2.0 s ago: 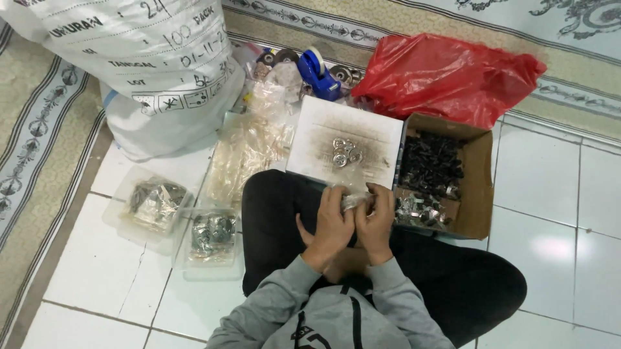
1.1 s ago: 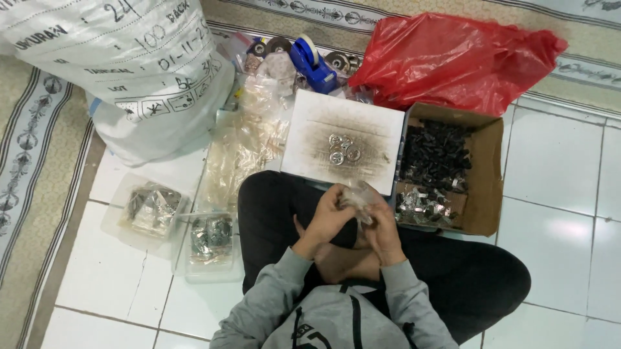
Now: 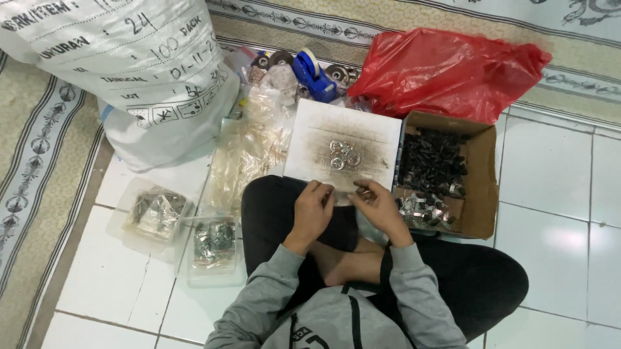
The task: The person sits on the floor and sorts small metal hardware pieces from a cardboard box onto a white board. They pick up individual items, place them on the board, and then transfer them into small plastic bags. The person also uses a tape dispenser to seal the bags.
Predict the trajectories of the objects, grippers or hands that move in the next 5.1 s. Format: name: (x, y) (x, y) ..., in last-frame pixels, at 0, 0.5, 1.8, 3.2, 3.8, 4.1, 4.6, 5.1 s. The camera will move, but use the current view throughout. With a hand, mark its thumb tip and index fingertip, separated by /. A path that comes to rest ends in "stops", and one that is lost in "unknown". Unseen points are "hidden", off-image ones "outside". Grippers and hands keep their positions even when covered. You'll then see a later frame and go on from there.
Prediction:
small clear plastic bag: (342, 192) (325, 167) (338, 169) (336, 157) (336, 158) (341, 155) (335, 149) (328, 153)
left hand: (331, 193)/(332, 192) (308, 167)/(309, 167) (332, 162)/(335, 159) (332, 156)/(335, 153) (328, 157)/(331, 142) (336, 165)/(335, 152) (323, 147)/(324, 142) (311, 146)/(312, 143)
right hand: (350, 196)/(356, 183) (348, 164)/(351, 148) (346, 164)/(337, 165) (340, 153)/(343, 144) (336, 157)/(339, 151) (347, 155)/(355, 145) (350, 142)/(350, 131) (332, 173)/(343, 141)

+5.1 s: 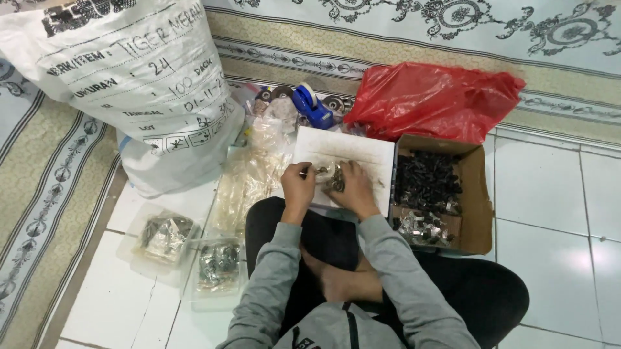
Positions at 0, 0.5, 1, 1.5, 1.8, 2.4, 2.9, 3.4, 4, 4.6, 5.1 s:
small clear plastic bag: (326, 174) (327, 173) (322, 177) (317, 173) (321, 176) (325, 181) (328, 180) (336, 177) (343, 177) (347, 182) (351, 188)
left hand: (310, 168)/(310, 165) (310, 167)/(312, 165) (310, 167)/(313, 165) (302, 166)/(305, 165) (303, 169)/(306, 167) (315, 170)/(316, 167) (321, 173)/(324, 169) (327, 176)/(329, 171) (334, 173)/(336, 157) (342, 181)/(341, 160) (341, 182)/(341, 164)
right hand: (330, 193)/(340, 163) (340, 179)/(343, 172) (326, 174)/(319, 167) (358, 179)/(357, 167) (340, 178)/(334, 167) (332, 169)/(328, 169) (332, 172)/(331, 173) (335, 183)/(343, 167) (349, 196)/(350, 188) (354, 201)/(353, 195) (360, 211)/(360, 208)

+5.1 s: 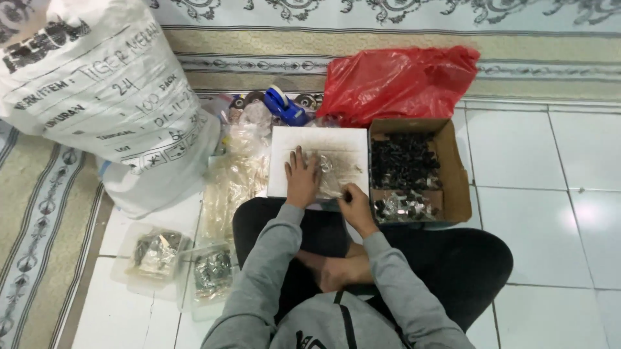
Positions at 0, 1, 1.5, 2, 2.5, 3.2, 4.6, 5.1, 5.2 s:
small clear plastic bag: (329, 176) (318, 178) (320, 178) (328, 174) (326, 172) (321, 174) (316, 166) (318, 169) (320, 169)
left hand: (319, 172)/(316, 155) (308, 193)/(306, 191) (320, 211)/(316, 213) (325, 180)/(329, 166) (327, 173)/(326, 154) (325, 212)/(325, 191) (322, 201)/(324, 199) (317, 206)/(312, 197) (319, 206)/(316, 197)
right hand: (341, 198)/(341, 195) (317, 187)/(312, 178) (321, 185)/(320, 164) (325, 202)/(326, 199) (335, 207)/(333, 206) (335, 206)/(328, 194) (321, 175)/(315, 156) (335, 193)/(334, 164) (329, 215)/(330, 184)

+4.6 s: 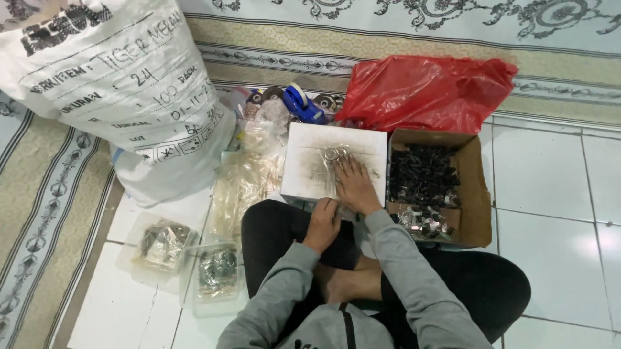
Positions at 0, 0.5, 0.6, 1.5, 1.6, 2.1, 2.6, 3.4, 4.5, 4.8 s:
left hand: (336, 210)/(339, 208) (330, 214)/(326, 205) (332, 215)/(330, 205) (331, 244)/(337, 213) (333, 226)/(332, 223) (327, 196)/(329, 187) (328, 182)/(327, 183) (353, 203)/(346, 175) (349, 194)/(343, 171) (349, 195)/(343, 171)
right hand: (337, 183)/(332, 163) (350, 204)/(352, 173) (342, 225)/(346, 193) (347, 223)/(341, 217) (347, 219)/(341, 214) (342, 210)/(341, 196) (346, 181)/(347, 174) (335, 136)/(334, 128) (318, 108)/(319, 112) (319, 110)/(319, 109)

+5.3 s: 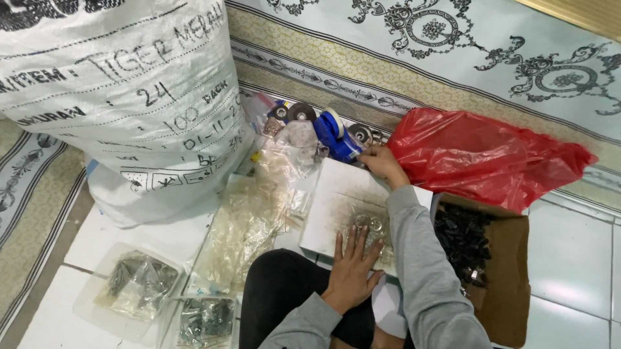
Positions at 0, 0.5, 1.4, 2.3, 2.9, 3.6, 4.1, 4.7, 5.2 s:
small clear plastic bag: (368, 229) (364, 227) (366, 228) (376, 233) (371, 242) (364, 237) (360, 230) (298, 246) (124, 289)
strip of clear tape: (357, 156) (361, 154) (366, 227) hidden hidden hidden hidden hidden hidden
left hand: (385, 271)/(383, 240) (384, 271)/(383, 239) (379, 273)/(376, 239) (373, 223)/(368, 212) (374, 254)/(373, 232) (361, 258)/(366, 232) (345, 231)/(339, 220) (275, 253)/(260, 234) (87, 309)/(75, 305)
right hand: (358, 158)/(359, 156) (362, 158)/(361, 160) (364, 228)/(380, 223) (391, 232)/(387, 227) (384, 232)/(390, 237) (358, 264)/(367, 234) (373, 235)/(384, 227) (309, 240)/(315, 221) (146, 278)/(152, 247)

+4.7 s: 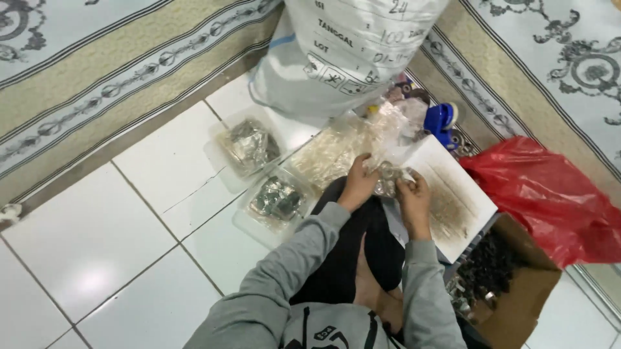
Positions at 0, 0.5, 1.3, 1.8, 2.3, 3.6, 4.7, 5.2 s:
small clear plastic bag: (388, 180) (258, 135) (250, 138) stops
small shiny metal clip: hidden hidden hidden hidden hidden (461, 284) (469, 281) (467, 273)
left hand: (381, 170)/(369, 154) (243, 127)/(226, 123) (328, 180)/(316, 157) (383, 220)/(377, 195) (390, 216)/(386, 191) (454, 263)/(464, 257) (474, 278)/(471, 273) (468, 274)/(473, 271)
right hand: (399, 181)/(408, 172) (288, 132)/(299, 116) (351, 233)/(363, 210) (398, 298)/(400, 278) (480, 318)/(484, 317) (456, 295)/(464, 280) (477, 288)/(469, 287) (457, 291)/(452, 295)

